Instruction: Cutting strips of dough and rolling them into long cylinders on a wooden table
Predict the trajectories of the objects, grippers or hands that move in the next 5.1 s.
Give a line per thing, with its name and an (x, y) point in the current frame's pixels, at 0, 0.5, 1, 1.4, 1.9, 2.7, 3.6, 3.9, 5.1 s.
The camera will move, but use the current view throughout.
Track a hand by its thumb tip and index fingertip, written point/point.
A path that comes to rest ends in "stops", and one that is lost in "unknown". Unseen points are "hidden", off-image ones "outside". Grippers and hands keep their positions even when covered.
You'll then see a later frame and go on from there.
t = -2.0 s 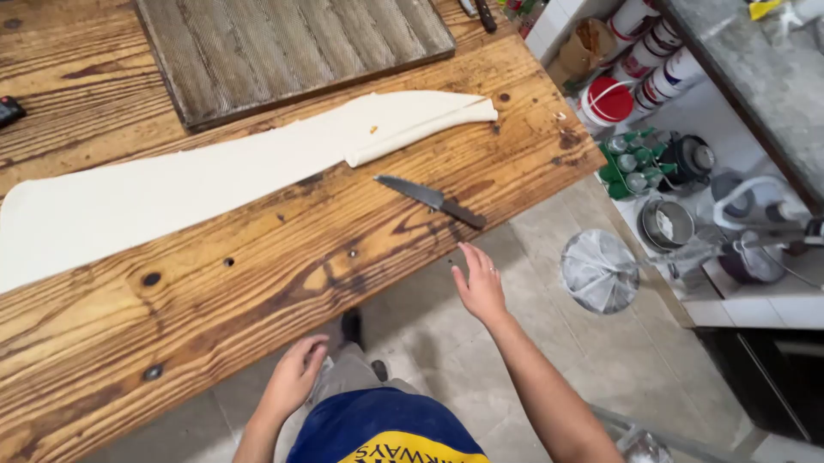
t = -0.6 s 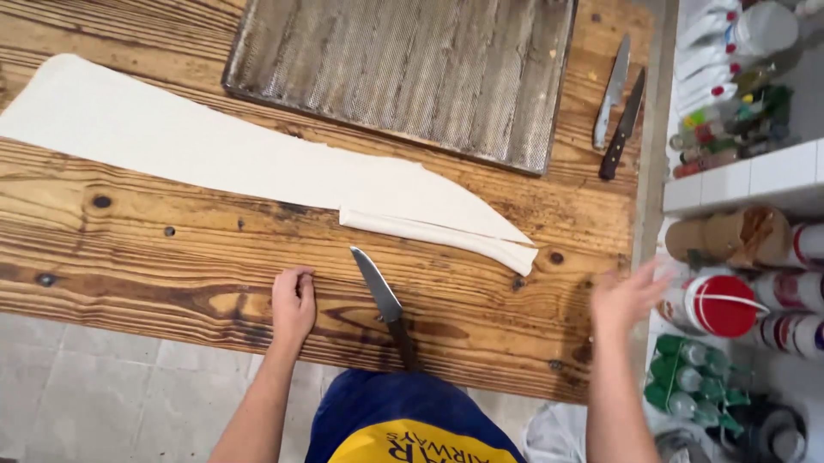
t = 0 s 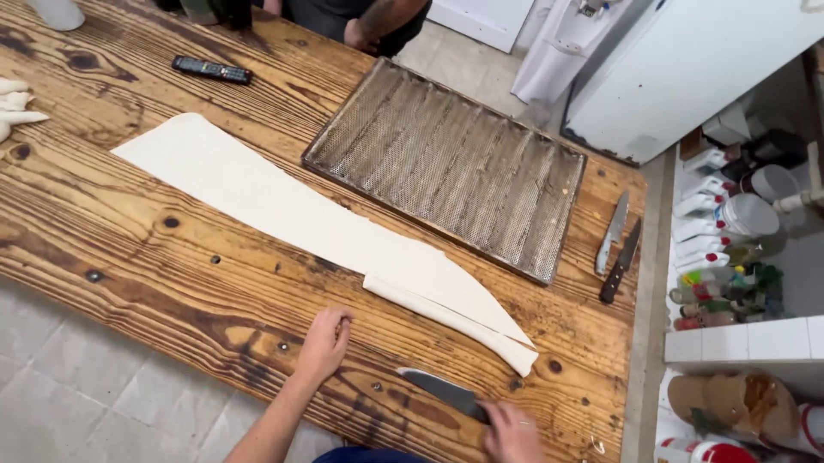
kitchen knife with dark wooden handle: (471, 405) (541, 406) stops
long rolled dough strip: (453, 320) (453, 320) (447, 304) (393, 355) (383, 328) (373, 363) (379, 338) (371, 359) (373, 339)
left hand: (347, 322)/(354, 317) (385, 326)/(396, 308) (419, 298)/(421, 283) (342, 342)/(344, 324) (410, 326)/(399, 285) (334, 373)/(338, 333) (299, 304)/(287, 271) (282, 329)/(274, 295) (287, 292)/(278, 265)
right hand: (488, 429)/(480, 399) (512, 407)/(527, 378) (496, 336)/(503, 317) (447, 374)/(446, 361) (400, 328)/(409, 295) (426, 388)/(432, 358) (460, 351)/(473, 320) (456, 379)/(467, 352) (462, 364)/(471, 340)

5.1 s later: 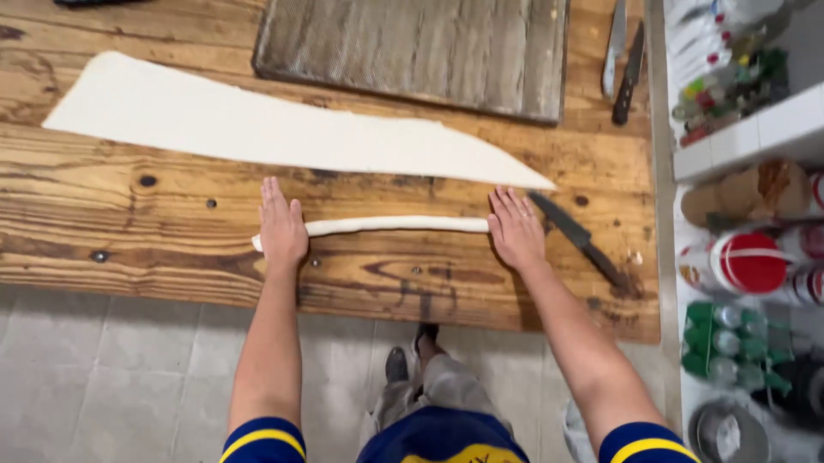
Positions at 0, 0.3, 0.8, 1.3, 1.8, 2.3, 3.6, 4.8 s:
long rolled dough strip: (397, 223) (399, 246) (395, 234) (394, 228) (397, 239) (396, 217) (413, 252) (418, 244)
left hand: (295, 202)/(273, 180) (286, 224)/(294, 202) (295, 219)/(303, 197) (295, 199)/(302, 179) (313, 225)/(305, 199) (288, 179)/(290, 157) (298, 234)/(304, 206) (313, 207)/(312, 187)
right hand: (490, 217)/(491, 193) (513, 225)/(497, 206) (515, 197)/(495, 187) (512, 187)/(501, 171) (516, 207)/(503, 191) (514, 177)/(526, 156) (521, 205)/(533, 183) (518, 196)/(525, 178)

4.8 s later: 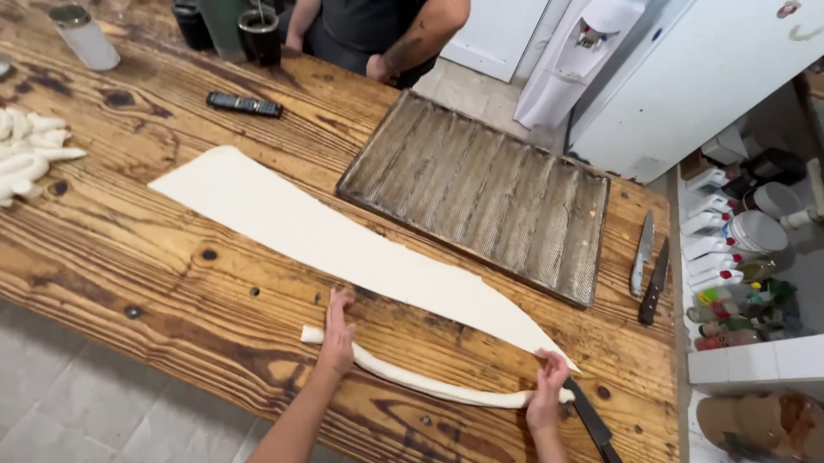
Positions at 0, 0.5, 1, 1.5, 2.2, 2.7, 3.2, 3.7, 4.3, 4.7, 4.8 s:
long rolled dough strip: (435, 388) (439, 372) (437, 373) (434, 372) (421, 404) (415, 395) (414, 381) (411, 366) (407, 371) (406, 345) (406, 340)
left hand: (352, 322)/(355, 300) (375, 370)/(370, 346) (359, 374)/(366, 347) (385, 393)/(395, 359) (399, 440)/(413, 405) (326, 344)/(323, 320) (322, 345)/(316, 327) (325, 342)/(318, 321) (323, 344)/(319, 322) (317, 339)/(315, 319) (316, 341)/(314, 321)
right hand: (543, 369)/(552, 353) (511, 401)/(513, 377) (517, 408)/(513, 384) (493, 418)/(494, 385) (425, 458)/(433, 420) (451, 367)/(441, 347) (438, 342)/(429, 325) (421, 349)/(422, 327) (432, 368)/(433, 345) (428, 315)/(448, 291) (438, 312)/(451, 293)

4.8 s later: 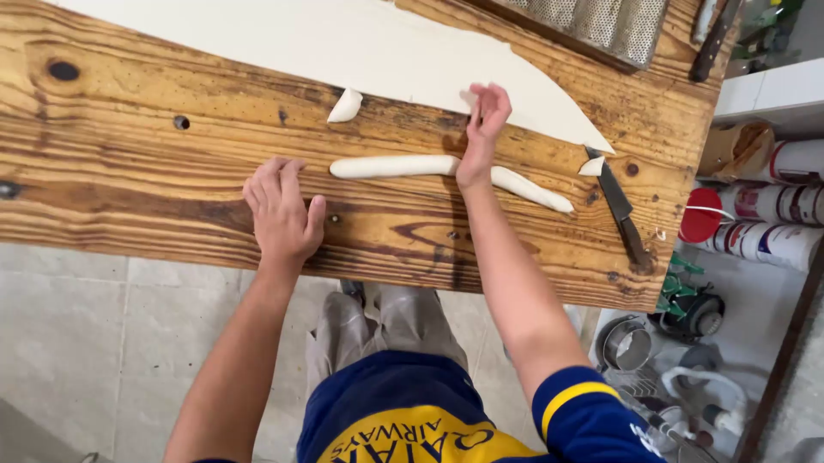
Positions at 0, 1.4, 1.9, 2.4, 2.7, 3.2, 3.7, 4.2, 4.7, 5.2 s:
long rolled dough strip: (431, 165) (392, 211) (392, 183) (368, 213) (360, 222) (363, 198) (385, 176) (369, 182) stops
shorter dough roll: hidden (529, 199) (529, 199) (529, 199) (529, 199) (529, 199) (529, 199) (518, 220) (532, 195) (533, 205)
left hand: (320, 198)/(301, 165) (371, 227)/(365, 196) (385, 219)/(377, 180) (343, 232)/(336, 205) (353, 235)/(340, 203) (355, 209)/(342, 177) (385, 174)/(376, 127) (473, 218)/(493, 203) (514, 196)/(516, 162) (497, 209)/(508, 184)
right hand: (472, 120)/(490, 87) (430, 233)/(426, 203) (415, 204)/(416, 169) (412, 227)/(412, 190) (387, 244)/(385, 207) (385, 211)/(391, 170) (421, 185)/(432, 137) (545, 226)/(545, 209) (546, 185)/(560, 151) (547, 222)/(548, 188)

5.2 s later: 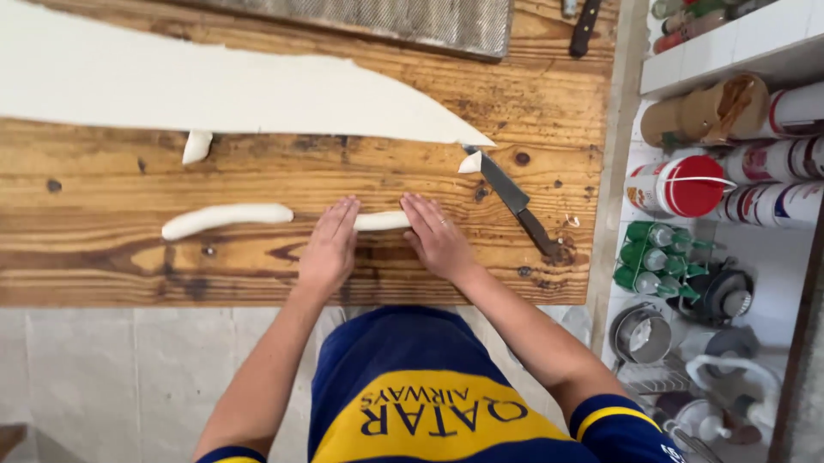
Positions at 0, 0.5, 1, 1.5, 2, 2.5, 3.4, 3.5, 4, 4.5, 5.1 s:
long rolled dough strip: (227, 215) (227, 215) (227, 215) (227, 215) (227, 215) (227, 215) (257, 278) (258, 275) (158, 209) outside outside
shorter dough roll: (382, 221) (393, 239) (393, 202) (392, 232) (392, 224) (393, 243) (391, 229) (380, 227) (214, 137) outside outside
left hand: (356, 229)/(360, 203) (366, 251)/(378, 236) (369, 166)/(365, 138) (368, 245)/(384, 231) (390, 229)/(389, 195) (320, 228)/(308, 204) (253, 305)/(258, 277) (252, 296)/(263, 274) (135, 239)/(162, 192) outside outside
right hand: (401, 236)/(399, 202) (406, 243)/(397, 222) (413, 166)/(408, 140) (410, 237)/(395, 220) (393, 225)/(388, 191) (402, 259)/(402, 227) (402, 219)/(404, 204) (383, 210)/(386, 197) (222, 94)/(213, 95) outside outside

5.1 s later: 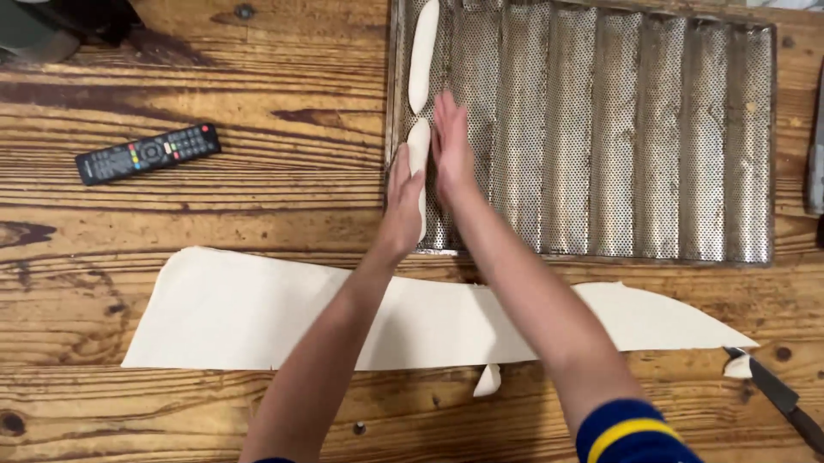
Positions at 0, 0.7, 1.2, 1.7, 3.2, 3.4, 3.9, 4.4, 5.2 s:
shorter dough roll: (422, 55) (422, 55) (423, 49) (421, 60) (417, 72) stops
larger dough end scrap: (488, 381) (488, 381) (488, 381) (488, 381) hidden hidden (693, 390) (711, 346) outside
small triangular dough scrap: (738, 368) (738, 368) (738, 368) (738, 368) (738, 368) (738, 368) (738, 368) (649, 414) outside
left hand: (420, 173)/(405, 147) (395, 160)/(400, 132) (408, 48)/(413, 27) (408, 41)/(423, 28) outside/(436, 436) outside outside outside outside
right hand: (470, 106)/(449, 91) (471, 129)/(442, 116) (479, 48)/(448, 42) (473, 20)/(441, 7) (493, 447)/(484, 417) (518, 458)/(511, 440) (721, 414)/(720, 394) (724, 373)/(728, 352) outside

